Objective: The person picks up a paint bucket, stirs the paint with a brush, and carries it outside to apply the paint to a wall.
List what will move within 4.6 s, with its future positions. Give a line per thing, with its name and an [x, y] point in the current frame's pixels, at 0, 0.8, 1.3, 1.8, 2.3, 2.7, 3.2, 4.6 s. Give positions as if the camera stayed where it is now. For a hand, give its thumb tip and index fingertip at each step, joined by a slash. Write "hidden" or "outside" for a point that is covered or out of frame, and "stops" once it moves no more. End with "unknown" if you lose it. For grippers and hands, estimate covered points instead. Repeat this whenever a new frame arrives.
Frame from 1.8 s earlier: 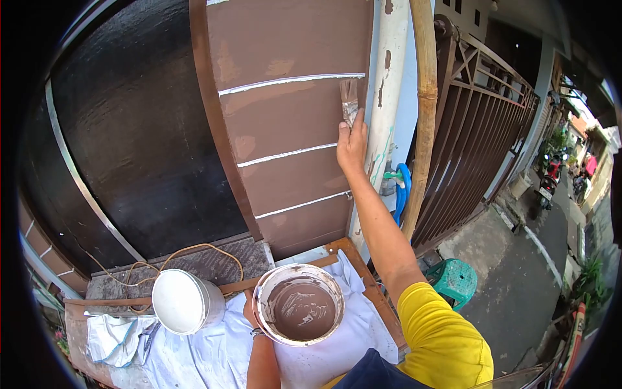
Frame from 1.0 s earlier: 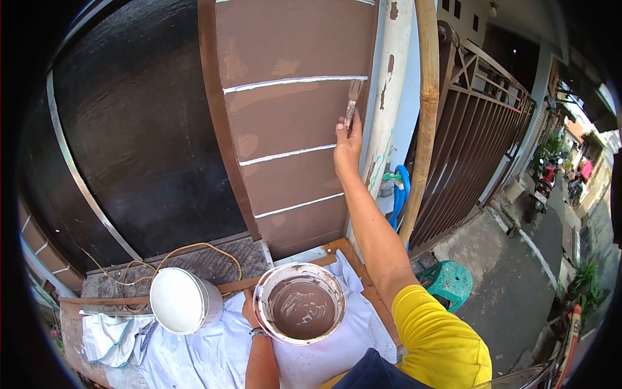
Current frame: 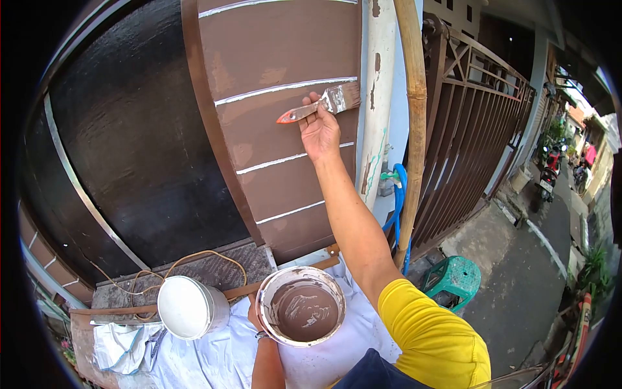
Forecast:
paintbrush with red-tipped handle: [322, 104] [324, 101] [322, 101] [321, 102] [324, 106] [327, 105] [325, 105] [305, 112]
right hand: [321, 106]/[320, 97] [325, 101]/[321, 94] [324, 99]/[318, 94] [322, 100]/[315, 96] [326, 104]/[320, 99] [328, 104]/[323, 98] [327, 104]/[321, 98] [305, 111]/[299, 107]

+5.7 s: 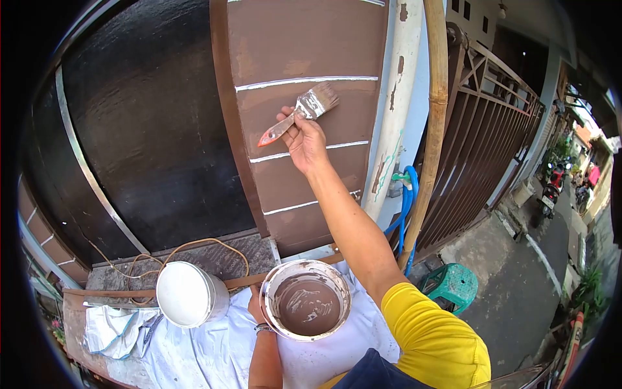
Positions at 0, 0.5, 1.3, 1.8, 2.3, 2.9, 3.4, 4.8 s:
paintbrush with red-tipped handle: [299, 114] [286, 118] [374, 280] [369, 246] [348, 210] [336, 212] [329, 233] [336, 216]
left hand: [266, 289]/[260, 285] [268, 291]/[259, 286] [271, 298]/[261, 288] [272, 309]/[257, 304] [260, 291]/[253, 294] [270, 269]/[282, 261] [279, 274]/[293, 269] [276, 272]/[290, 266]
right hand: [299, 114]/[293, 110] [284, 119]/[278, 114] [374, 293]/[362, 283] [372, 251]/[362, 241] [344, 215]/[334, 208] [333, 214]/[334, 204] [327, 235]/[325, 229] [336, 217]/[333, 211]

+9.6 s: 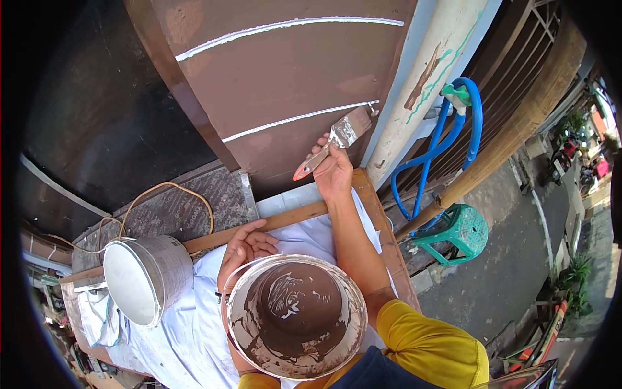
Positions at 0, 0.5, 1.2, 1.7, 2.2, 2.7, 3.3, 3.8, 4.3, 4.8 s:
paintbrush with red-tipped handle: [334, 142] [327, 146] [290, 165] [292, 160] [281, 165] [270, 171] [263, 173] [258, 177] [251, 182] [281, 167]
left hand: [239, 247]/[263, 222] [237, 250]/[264, 223] [227, 281]/[270, 252] [236, 286]/[262, 260] [235, 288]/[261, 264] [234, 288]/[258, 267] [235, 289]/[258, 266] [235, 288]/[257, 266] [236, 289]/[256, 263] [237, 292]/[255, 267]
right hand: [334, 146]/[328, 136] [327, 149]/[321, 138] [290, 171]/[283, 160] [291, 165]/[284, 156] [280, 169]/[272, 160] [269, 177]/[260, 169] [262, 180]/[252, 172] [257, 184]/[247, 178] [250, 189]/[240, 183] [279, 178]/[276, 175]

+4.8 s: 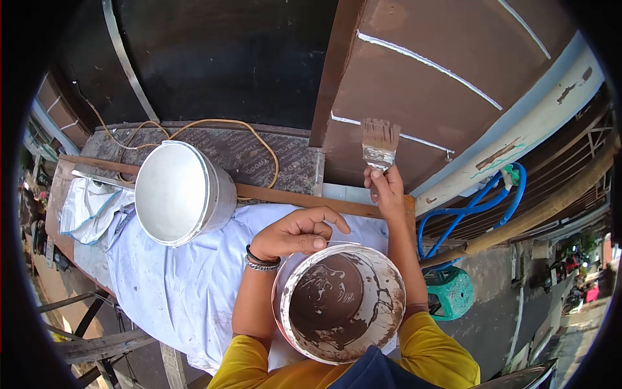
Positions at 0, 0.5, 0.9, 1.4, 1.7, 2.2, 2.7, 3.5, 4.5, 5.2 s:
paintbrush with red-tipped handle: [378, 164] [415, 198] [435, 166] [434, 136] [441, 128] [463, 117] [418, 113] [416, 107] [414, 110] [435, 121]
left hand: [325, 245]/[345, 230] [307, 217]/[327, 211] [308, 203]/[316, 197] stops
right hand: [375, 171]/[369, 168] [409, 205]/[404, 201] [434, 167]/[422, 161] [434, 136]/[422, 132] [440, 132]/[429, 134] [468, 119]/[453, 113] [421, 113]/[412, 109] [417, 106]/[408, 102] [412, 107]/[406, 106] [431, 119]/[426, 116]

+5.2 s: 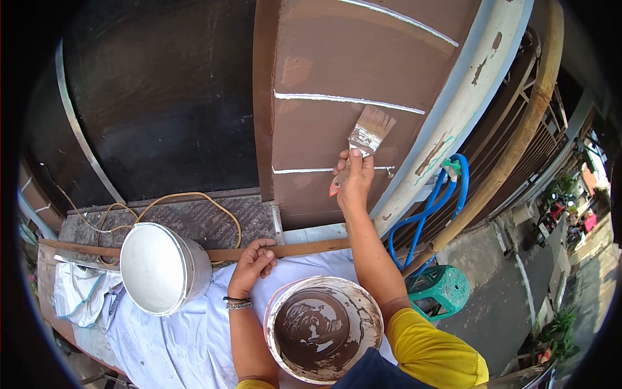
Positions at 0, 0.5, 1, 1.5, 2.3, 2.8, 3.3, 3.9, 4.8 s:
paintbrush with red-tipped handle: [361, 149] [352, 149] [343, 149] [350, 144] [342, 144] [341, 146] [336, 148] [327, 148] [304, 152]

